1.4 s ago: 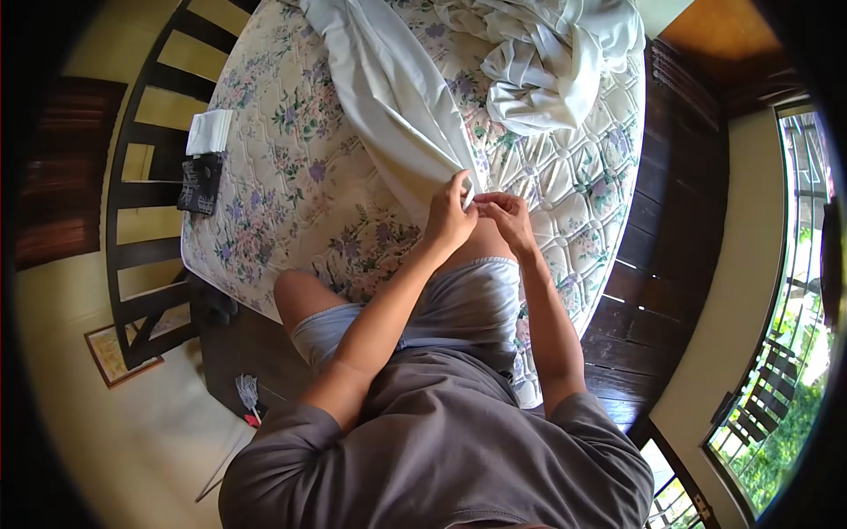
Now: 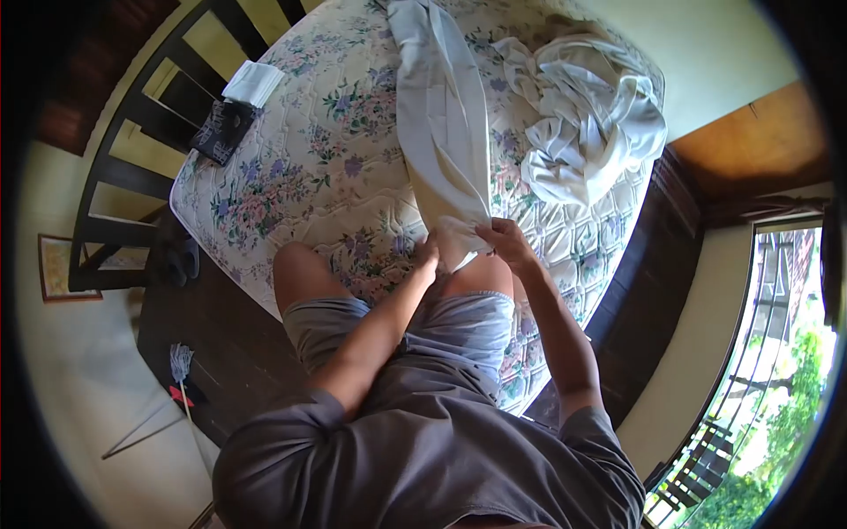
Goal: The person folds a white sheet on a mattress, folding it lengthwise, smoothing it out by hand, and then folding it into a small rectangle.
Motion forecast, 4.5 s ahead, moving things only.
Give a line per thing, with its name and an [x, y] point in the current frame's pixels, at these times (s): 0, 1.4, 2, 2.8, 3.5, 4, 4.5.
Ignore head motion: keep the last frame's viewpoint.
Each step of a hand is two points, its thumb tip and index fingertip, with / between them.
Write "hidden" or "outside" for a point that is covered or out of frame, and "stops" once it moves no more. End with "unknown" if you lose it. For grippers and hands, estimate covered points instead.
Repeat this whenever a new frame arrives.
white sheet folded lengthwise: [445, 132] outside [359, 149] [371, 154] [378, 135] [382, 139] [373, 154]

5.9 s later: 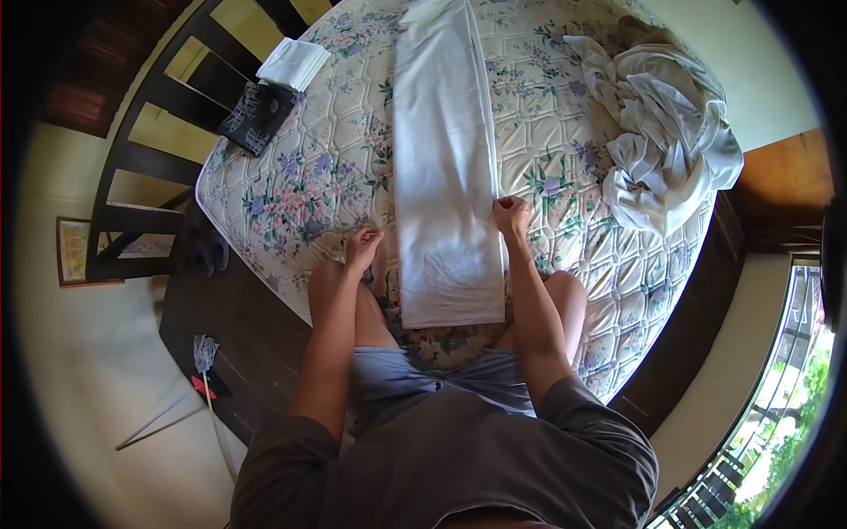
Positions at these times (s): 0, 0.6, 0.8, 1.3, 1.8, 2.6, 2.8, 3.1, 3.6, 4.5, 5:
left hand: [382, 232]/[379, 234] [385, 212]/[385, 227] [376, 202]/[379, 217] [367, 166]/[362, 196] [368, 168]/[365, 193] [404, 237]/[395, 243] [402, 240]/[394, 246] [407, 247]/[394, 252] [404, 245]/[388, 250] [427, 204]/[413, 173] [441, 302]/[436, 256]
right hand: [494, 200]/[498, 204] [495, 191]/[496, 186] [490, 183]/[498, 182] [494, 193]/[496, 195] [507, 185]/[501, 200] [493, 237]/[502, 245] [496, 242]/[504, 247] [500, 244]/[509, 234] [468, 175]/[493, 143] [464, 195]/[482, 163] [460, 274]/[476, 233]

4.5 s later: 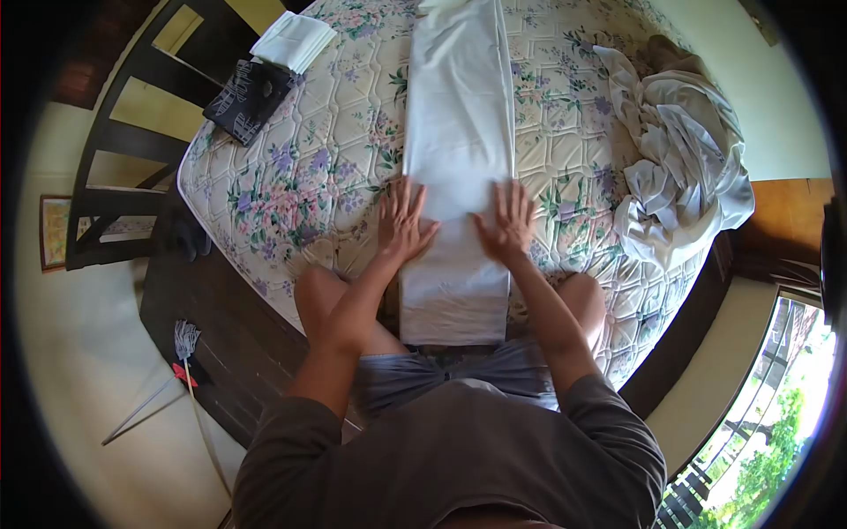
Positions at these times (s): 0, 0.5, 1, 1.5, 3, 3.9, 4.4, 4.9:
white sheet folded lengthwise: [458, 172] [457, 193] [460, 194] [460, 202] [459, 162] [462, 143] [459, 150] [465, 155]
left hand: [437, 221]/[425, 185] [442, 323]/[441, 276] [449, 332]/[460, 311] [412, 323]/[415, 313] [411, 234]/[398, 241] [394, 201]/[391, 212] [397, 202]/[400, 226] [410, 247]/[391, 229]
right hand: [478, 215]/[500, 182] [465, 297]/[485, 255] [470, 335]/[472, 305] [495, 328]/[495, 319] [509, 228]/[522, 219] [506, 222]/[520, 220] [513, 228]/[520, 223] [504, 255]/[532, 230]

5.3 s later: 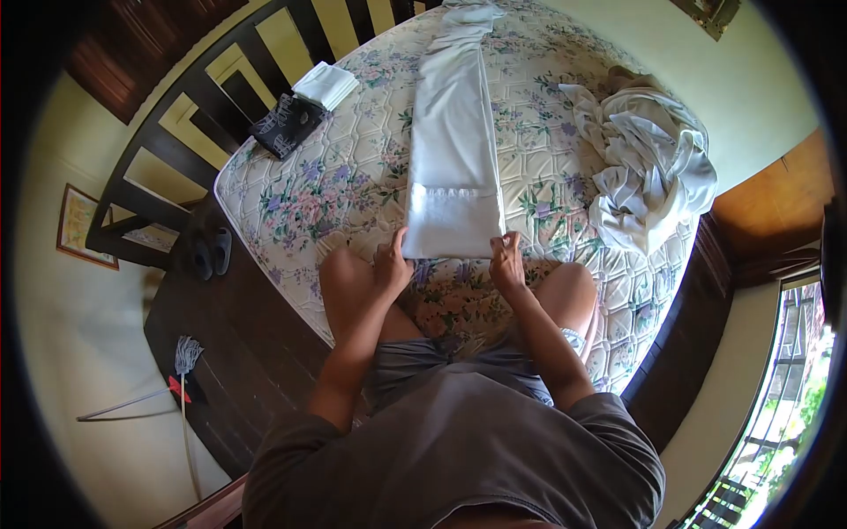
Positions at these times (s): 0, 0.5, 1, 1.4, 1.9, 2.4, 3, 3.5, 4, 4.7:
white sheet folded lengthwise: [454, 159] [455, 190] [455, 151] [455, 146] [456, 172] [461, 185] [469, 173] [474, 168] [478, 158] [462, 175]
left hand: [409, 259]/[406, 229] [403, 295]/[409, 281] [405, 168]/[415, 174] [413, 205]/[409, 211] [410, 239]/[405, 242] [411, 249]/[402, 237] [485, 143]/[499, 143] [501, 128]/[501, 127] [473, 148]/[476, 126] [451, 145]/[431, 119]
right hand: [498, 256]/[494, 241] [505, 291]/[501, 279] [506, 172]/[503, 173] [493, 208]/[507, 197] [494, 244]/[507, 227] [496, 261]/[517, 241] [496, 204]/[502, 209] [502, 206]/[506, 211] [492, 200]/[496, 194] [488, 146]/[510, 130]

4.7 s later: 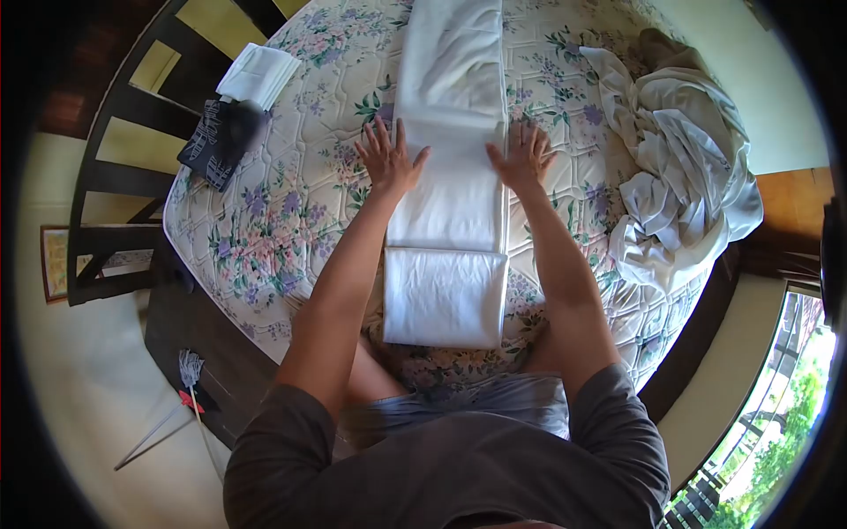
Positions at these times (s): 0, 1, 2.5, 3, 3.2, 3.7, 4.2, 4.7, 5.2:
white sheet folded lengthwise: [449, 198] [447, 219] [453, 190] [450, 214] [449, 240] [452, 254] [452, 210] stops
left hand: [431, 155]/[400, 118] [407, 326]/[412, 304] [395, 266]/[390, 263] [393, 296]/[385, 291] [399, 332]/[385, 323] [414, 302]/[404, 275] [365, 225]/[341, 200] stops
right hand: [484, 152]/[516, 125] [478, 339]/[478, 309] [518, 260]/[525, 244] [495, 306]/[524, 276] [488, 332]/[511, 296] [443, 313]/[452, 280] [483, 207]/[519, 178] [458, 136]/[482, 104] [454, 127]/[474, 90]

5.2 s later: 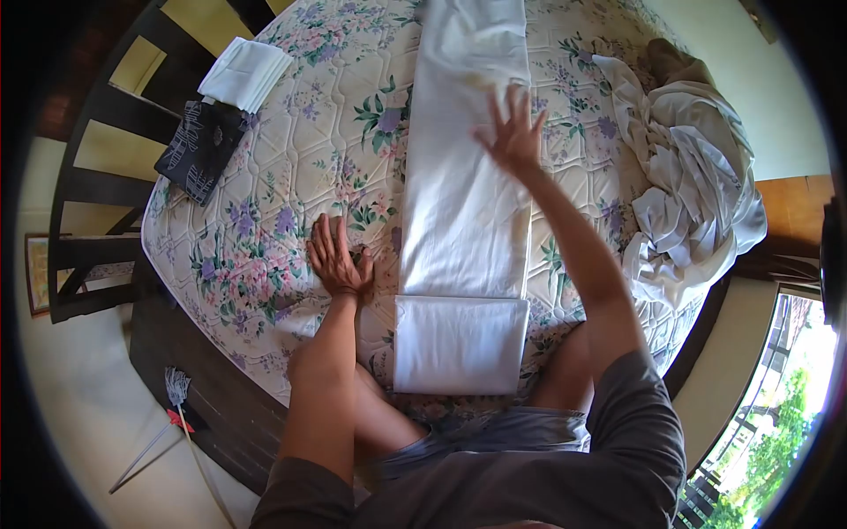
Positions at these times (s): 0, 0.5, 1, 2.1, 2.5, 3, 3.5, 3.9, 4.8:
white sheet folded lengthwise: [466, 231] [471, 251] [476, 290] [482, 365] [475, 256] [478, 259] [481, 313] [475, 331] [469, 279]
left hand: [368, 246]/[338, 218] [363, 249]/[338, 223] [464, 402]/[470, 369] [399, 440]/[406, 426] [401, 299]/[403, 289] [408, 338]/[390, 314] [403, 401]/[408, 385] [414, 427]/[410, 411] [359, 270]/[320, 250]
right hand: [470, 138]/[493, 97] [497, 295]/[529, 254] [480, 371]/[509, 328] [523, 447]/[522, 438] [535, 295]/[534, 282] [506, 356]/[533, 322] [517, 392]/[521, 377] [507, 416]/[507, 404] [471, 243]/[492, 196]

